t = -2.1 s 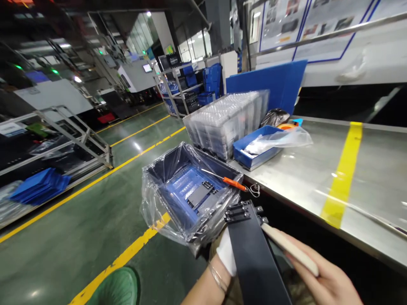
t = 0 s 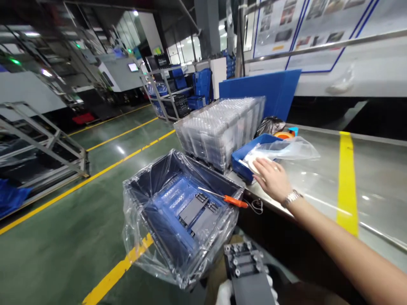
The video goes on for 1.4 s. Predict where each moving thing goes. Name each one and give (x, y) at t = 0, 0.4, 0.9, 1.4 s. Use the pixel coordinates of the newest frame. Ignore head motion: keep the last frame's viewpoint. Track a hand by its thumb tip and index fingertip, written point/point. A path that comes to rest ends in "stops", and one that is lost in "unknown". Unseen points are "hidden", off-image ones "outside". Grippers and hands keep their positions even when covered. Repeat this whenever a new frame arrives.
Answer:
stack of black plastic panels: (251, 286) outside outside outside
left hand: (236, 262)/(260, 269) (241, 276)/(269, 290) outside outside
right hand: (255, 173)/(251, 164) outside/(262, 257) outside outside

